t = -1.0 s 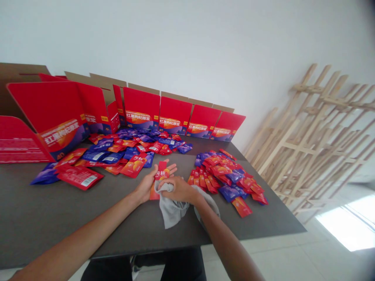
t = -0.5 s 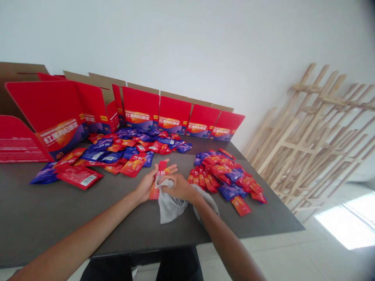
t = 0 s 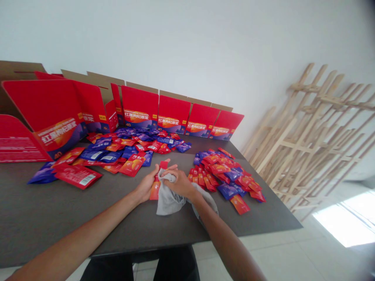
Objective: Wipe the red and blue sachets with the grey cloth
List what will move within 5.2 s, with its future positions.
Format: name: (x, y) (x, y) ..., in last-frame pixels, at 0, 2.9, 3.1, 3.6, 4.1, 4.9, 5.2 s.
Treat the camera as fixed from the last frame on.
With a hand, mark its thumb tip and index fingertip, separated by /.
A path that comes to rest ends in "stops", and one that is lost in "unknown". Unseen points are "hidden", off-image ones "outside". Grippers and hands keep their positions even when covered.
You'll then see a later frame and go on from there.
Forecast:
grey cloth: (170, 201) (173, 220) (174, 218) (173, 217) (166, 198) (166, 194) (166, 203)
red sachet: (158, 180) (217, 160) (211, 160) (211, 160) (211, 160) hidden hidden
red sachet: (132, 165) (132, 165) (132, 165) (133, 163) (162, 169) (160, 172) (160, 172)
left hand: (162, 164)/(169, 160) (222, 162)/(221, 155) (202, 159)/(204, 153) (141, 166)/(134, 153) (159, 170)/(166, 168) (158, 172)/(167, 172) (158, 172)/(167, 174)
right hand: (165, 181)/(160, 179) (159, 201)/(156, 193) (158, 205)/(153, 207) (158, 206)/(155, 205) (164, 180)/(160, 175) (167, 176)/(163, 172) (161, 188)/(155, 185)

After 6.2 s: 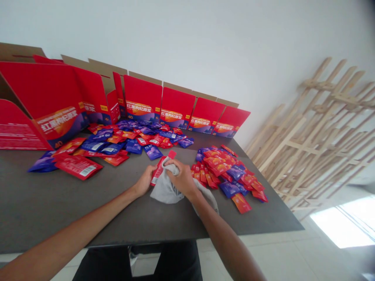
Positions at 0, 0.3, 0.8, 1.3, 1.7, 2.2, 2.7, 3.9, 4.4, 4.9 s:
grey cloth: (166, 189) (166, 200) (168, 189) (169, 188) (172, 204) (168, 193) (170, 190) (167, 189) (166, 197) (168, 204)
right hand: (168, 171)/(164, 167) (161, 182)/(156, 180) (170, 170)/(166, 167) (170, 170)/(166, 167) (164, 186)/(157, 185) (168, 172)/(165, 170) (171, 170)/(168, 167) (168, 170)/(165, 165) (164, 179)/(159, 175) (161, 186)/(156, 182)

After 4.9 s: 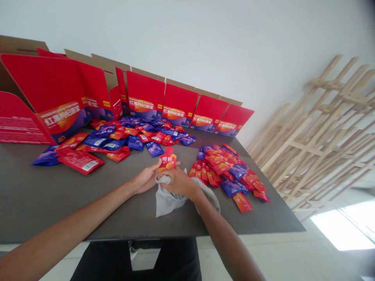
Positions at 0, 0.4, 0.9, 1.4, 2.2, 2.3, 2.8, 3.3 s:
grey cloth: (169, 201) (168, 192) (173, 212) (174, 215) (176, 212) (173, 208) (168, 197) (174, 180)
red sachet: (168, 162) (168, 162) (176, 156) (195, 160) stops
blue sachet: (155, 149) (155, 149) (155, 149) (155, 149) (152, 150) (152, 150) (158, 150) (166, 172)
left hand: (165, 160)/(179, 163) (166, 160)/(177, 161) (174, 149)/(175, 148) (194, 163)/(195, 162) (159, 160)/(152, 151) (157, 160)/(148, 147) (164, 156)/(155, 148) (169, 168)/(178, 164)
right hand: (163, 182)/(157, 179) (166, 174)/(162, 170) (160, 198)/(155, 196) (160, 202)/(156, 201) (161, 197)/(155, 196) (161, 191)/(155, 190) (165, 177)/(161, 174) (180, 160)/(178, 157)

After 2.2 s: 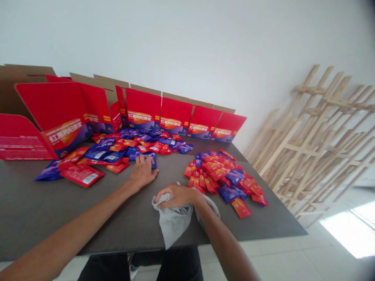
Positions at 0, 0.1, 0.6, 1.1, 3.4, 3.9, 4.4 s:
grey cloth: (175, 221) (172, 217) (167, 206) (172, 188) (165, 196) (164, 208) (168, 197)
blue sachet: (150, 160) (150, 160) (157, 160) (164, 181) (165, 169) (168, 168) (163, 170)
left hand: (157, 170)/(151, 161) (155, 169)/(146, 157) (163, 166)/(153, 158) (166, 177)/(176, 172) (162, 173)/(167, 177) (162, 173)/(164, 178) (159, 171)/(166, 173)
right hand: (160, 206)/(154, 206) (160, 200)/(154, 200) (163, 186)/(159, 184) (177, 169)/(175, 165) (167, 177)/(164, 175) (158, 188)/(155, 187) (169, 176)/(166, 175)

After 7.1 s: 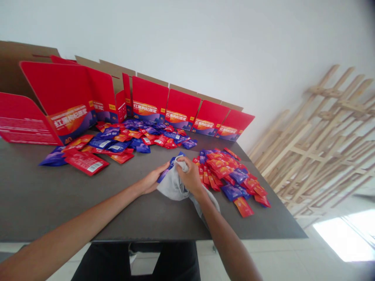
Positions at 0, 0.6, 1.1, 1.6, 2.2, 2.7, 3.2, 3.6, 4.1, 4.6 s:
grey cloth: (173, 185) (171, 187) (172, 207) (171, 207) (170, 208) (170, 206) (171, 206) (171, 206) (171, 185) (169, 195)
blue sachet: (169, 167) (169, 165) (171, 160) (210, 150) (210, 146) (209, 140) stops
red sachet: hidden hidden hidden hidden hidden hidden hidden (159, 139) (165, 153) (177, 168)
left hand: (171, 164)/(179, 163) (170, 163)/(178, 165) (177, 155)/(178, 154) (220, 150)/(218, 149) (218, 152)/(217, 152) (158, 155)/(162, 152) (158, 145)/(161, 140) (159, 142)/(160, 141) (156, 150)/(160, 152) (168, 165)/(175, 167)
right hand: (177, 167)/(174, 164) (174, 168)/(171, 166) (162, 192)/(157, 189) unknown

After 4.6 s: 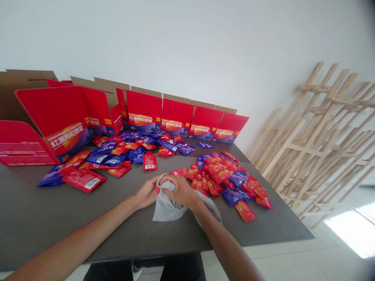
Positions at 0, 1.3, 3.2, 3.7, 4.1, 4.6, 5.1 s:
grey cloth: (168, 206) (169, 206) (167, 210) (170, 212) (173, 194) (171, 222) (172, 225)
red sachet: (174, 176) (165, 173) hidden (163, 169) (169, 172) (170, 166) (200, 166)
left hand: (165, 175)/(172, 176) (161, 171)/(166, 163) unknown
right hand: (165, 189)/(159, 185) (167, 186)/(163, 183) (165, 188)/(161, 187) (164, 190)/(161, 190) (176, 173)/(174, 172) (160, 207)/(154, 206) (161, 210)/(155, 204)

